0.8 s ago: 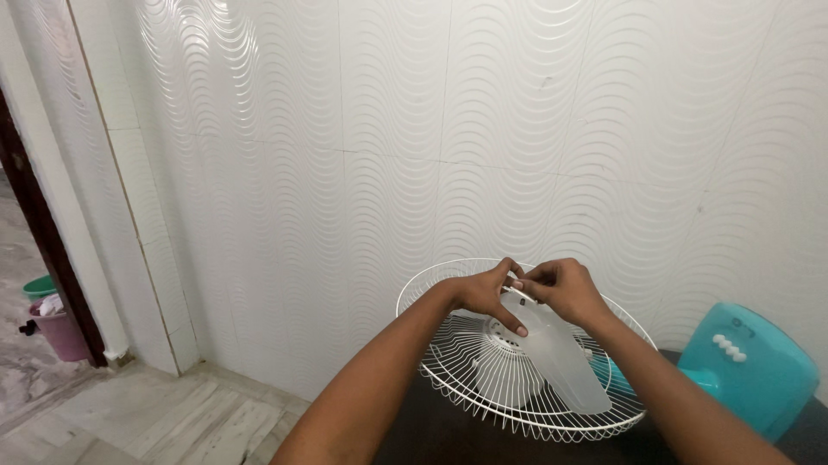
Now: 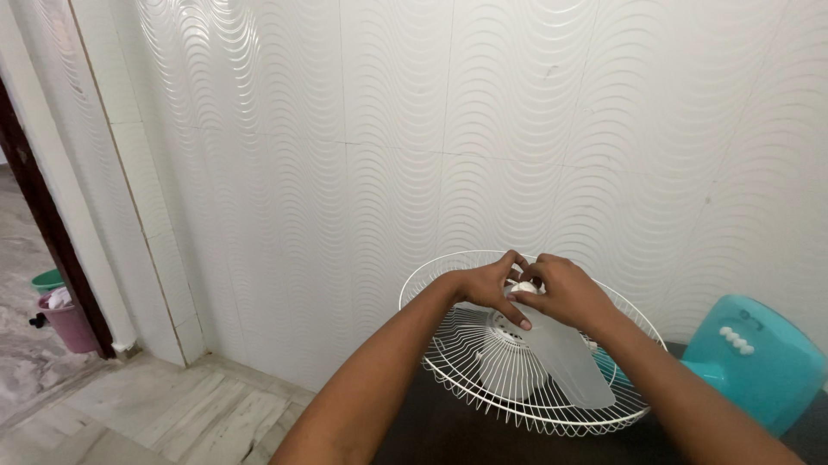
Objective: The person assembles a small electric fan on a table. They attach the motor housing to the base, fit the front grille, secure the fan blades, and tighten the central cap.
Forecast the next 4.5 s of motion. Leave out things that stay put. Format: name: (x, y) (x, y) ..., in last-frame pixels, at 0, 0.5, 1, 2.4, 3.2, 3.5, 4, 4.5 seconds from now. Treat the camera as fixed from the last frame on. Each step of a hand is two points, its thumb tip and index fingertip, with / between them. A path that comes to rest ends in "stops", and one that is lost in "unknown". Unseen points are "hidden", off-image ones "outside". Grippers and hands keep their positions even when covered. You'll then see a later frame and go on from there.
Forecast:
right hand: (517, 299)/(527, 281) (524, 292)/(535, 289) (527, 296)/(530, 285) (533, 290)/(544, 288) (535, 301)/(521, 286) (528, 296)/(542, 292) (524, 297)/(540, 293) (527, 298)/(529, 286)

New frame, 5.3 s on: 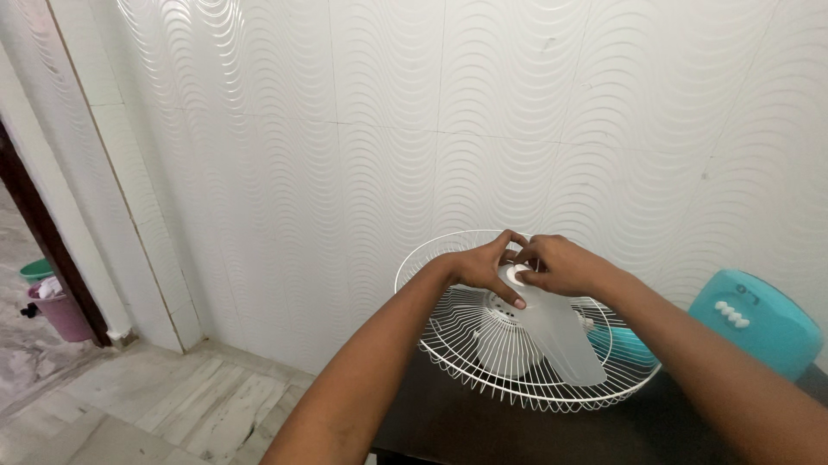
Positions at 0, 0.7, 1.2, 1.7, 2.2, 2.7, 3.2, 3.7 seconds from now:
right hand: (522, 278)/(522, 269) (519, 266)/(529, 279) (519, 266)/(526, 273) (511, 272)/(532, 279) (513, 272)/(540, 279) (514, 276)/(532, 266) (514, 277)/(509, 260) (729, 376)/(672, 310)

